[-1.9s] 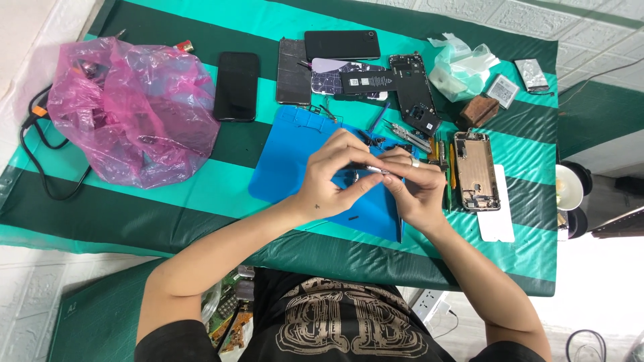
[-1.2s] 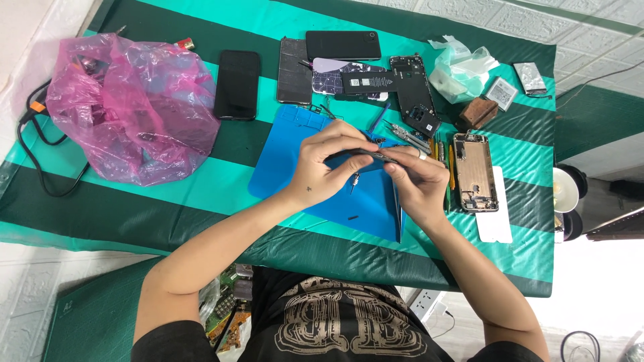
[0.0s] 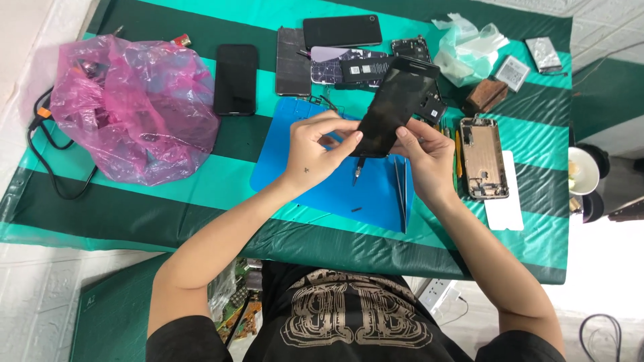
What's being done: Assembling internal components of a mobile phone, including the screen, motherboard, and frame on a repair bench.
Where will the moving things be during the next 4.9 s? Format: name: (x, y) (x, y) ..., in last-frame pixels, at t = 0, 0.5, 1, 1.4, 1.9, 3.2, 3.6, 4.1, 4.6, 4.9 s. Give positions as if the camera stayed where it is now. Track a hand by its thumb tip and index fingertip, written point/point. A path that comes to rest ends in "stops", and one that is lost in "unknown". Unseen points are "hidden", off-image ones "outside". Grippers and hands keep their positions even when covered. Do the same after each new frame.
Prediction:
opened phone with exposed motherboard: (394, 108) (379, 116) (380, 111) (369, 119) (374, 134) (322, 102) (327, 99) (328, 103) (326, 107) (345, 113)
black-handled precision knife: (360, 164) (360, 164) (360, 164) (360, 164) hidden (366, 162) (366, 165) (366, 163) (368, 164) (386, 144)
left hand: (361, 133)/(362, 124) (354, 122)/(353, 119) (355, 121)/(353, 114) (344, 116)/(345, 111) (351, 122)/(358, 115) (329, 115)/(307, 70) (337, 114)/(304, 65) (326, 114)/(312, 71) (295, 89)/(314, 70) (347, 147)/(343, 84)
right hand: (404, 131)/(399, 120) (389, 141)/(384, 126) (390, 146)/(388, 119) (384, 151)/(380, 120) (380, 156)/(381, 132) (367, 166)/(359, 164) (368, 168)/(358, 166) (370, 168)/(357, 166) (371, 166)/(360, 168) (401, 141)/(382, 141)

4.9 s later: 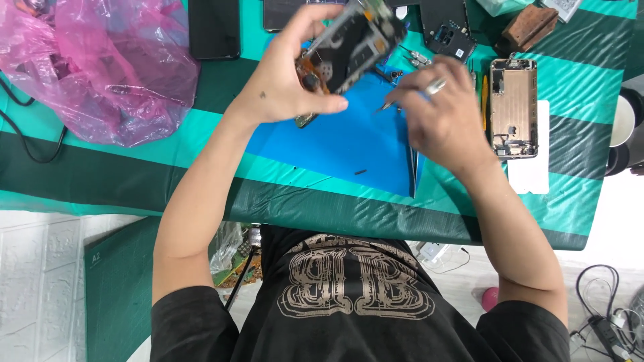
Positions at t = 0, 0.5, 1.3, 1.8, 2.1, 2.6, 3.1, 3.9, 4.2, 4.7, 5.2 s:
opened phone with exposed motherboard: (347, 57) (341, 141) (341, 131) stops
thin black screen panel: (282, 9) (282, 9) (282, 9) (282, 9) (282, 9) (282, 9) (282, 9) outside outside outside outside
black-handled precision knife: (397, 98) (451, 72) (423, 89) (423, 96) (426, 112) stops
left hand: (348, 103)/(344, 16) (322, 163)/(371, 110) (341, 160)/(368, 101) (293, 21)/(295, 20) (287, 17)/(291, 19) (281, 22)/(285, 23) (282, 20)/(274, 11) (302, 16)/outside (292, 13)/outside outside outside
right hand: (416, 93)/(392, 94) (434, 72)/(433, 55) (416, 85)/(419, 57) (417, 92)/(422, 72) (455, 60)/(463, 53) (517, 56)/(526, 48) (498, 65)/(511, 55) (490, 68)/(502, 58) (483, 69)/(500, 58) (474, 74)/(489, 62) (473, 74)/(488, 61)

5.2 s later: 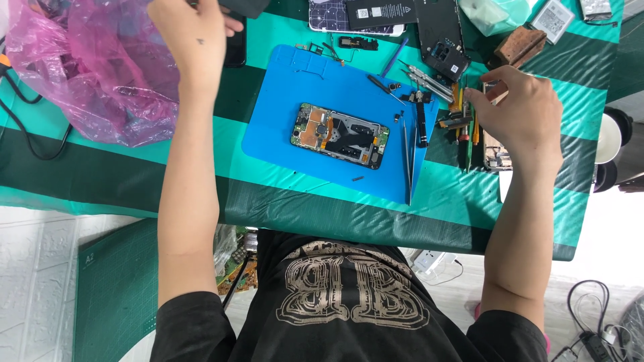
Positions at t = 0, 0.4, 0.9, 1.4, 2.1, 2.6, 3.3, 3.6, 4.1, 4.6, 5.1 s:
thin black screen panel: (240, 5) outside (409, 56) (432, 62) (421, 69) (409, 71) (404, 63) (410, 57) (374, 94) (374, 91) (366, 83)
left hand: outside outside (346, 58)/(355, 44) (389, 119)/(378, 58) (384, 103)/(371, 53) (365, 99)/(361, 43) (356, 84)/(356, 33) (360, 87)/(344, 16) (357, 96)/(343, 101) (356, 95)/(335, 109) (355, 103)/(338, 113)
right hand: (468, 90)/(482, 79) (475, 69)/(482, 61) (423, 87)/(421, 91) (437, 82)/(439, 97) (425, 88)/(416, 99) (420, 97)/(398, 134) (450, 84)/(450, 64) (441, 78)/(448, 85) (438, 113)/(417, 117) (435, 115)/(417, 117) (419, 113)/(402, 118)

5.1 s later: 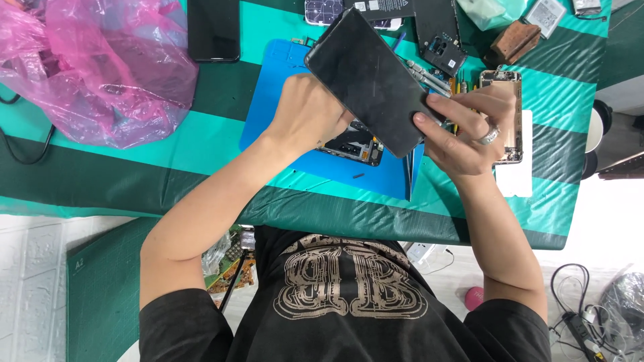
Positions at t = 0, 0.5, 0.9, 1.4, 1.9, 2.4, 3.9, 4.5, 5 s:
thin black screen panel: (370, 82) (371, 83) (374, 69) (363, 57) (363, 58) (365, 61) (379, 54) (381, 58) (382, 59)
left hand: (355, 100)/(338, 111) (381, 156)/(370, 110) (374, 115)/(383, 100) (376, 103)/(378, 112) (375, 102)/(377, 112) (371, 103)/(370, 99) (365, 83)/(355, 92) (364, 84)/(356, 93) (364, 84)/(363, 90)
right hand: (425, 112)/(407, 117) (422, 103)/(408, 114) (414, 85)/(412, 97) (416, 95)/(409, 81) (394, 104)/(407, 78) (403, 99)/(408, 82) (403, 103)/(405, 88) (407, 103)/(407, 89) (409, 103)/(408, 93)

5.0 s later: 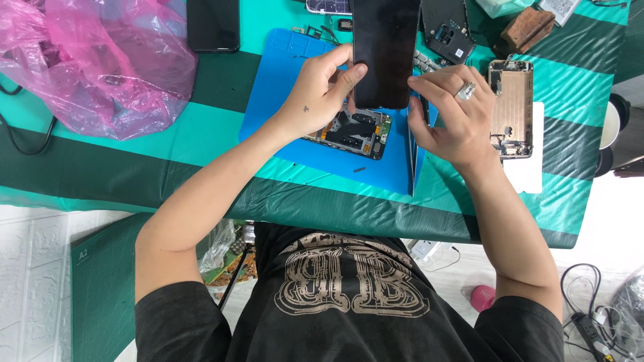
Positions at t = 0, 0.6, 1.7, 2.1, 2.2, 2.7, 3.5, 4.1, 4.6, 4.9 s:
thin black screen panel: (384, 45) (382, 45) (358, 53) (368, 48) (372, 47) (387, 52) (372, 49) stops
left hand: (366, 72)/(365, 79) (366, 69)/(377, 60) (340, 55)/(395, 84) (336, 52)/(395, 66) (338, 50)/(395, 71) (342, 60)/(333, 93) (323, 61)/(330, 49) (319, 57)/(325, 43) (315, 53)/(323, 41) (314, 58)/(318, 38)
right hand: (413, 93)/(411, 82) (395, 108)/(404, 95) (375, 156)/(382, 115) (380, 134)/(380, 110) (383, 126)/(379, 111) (403, 102)/(406, 83) (373, 138)/(370, 120) (371, 135)/(371, 120) (371, 137)/(371, 121) (371, 139)/(374, 125)

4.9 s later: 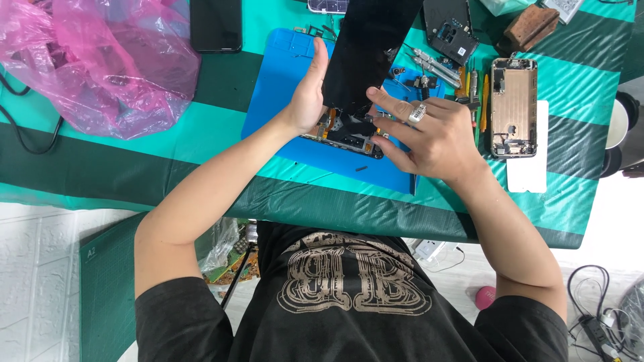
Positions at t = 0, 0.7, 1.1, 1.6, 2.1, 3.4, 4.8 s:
opened phone with exposed motherboard: (341, 128) (341, 128) (341, 128) (341, 128) (341, 128) (362, 129) (359, 128)
thin black screen panel: (368, 48) (323, 32) (279, 19) stops
metal tweezers: (415, 184) (415, 184) (415, 184) (415, 184) (415, 184) (415, 184) (429, 146)
left hand: (315, 56)/(320, 37) (305, 17)/(327, 14) outside/(270, 4) (278, 7)/outside (281, 20)/(248, 16) (373, 135)/(369, 121) (375, 150)/(368, 106)
right hand: (371, 137)/(375, 123) (379, 120)/(380, 116) (381, 121)/(382, 117) (383, 115)/(385, 113) (385, 115)/(391, 115) (408, 128)/(417, 112) (410, 120)/(414, 83)

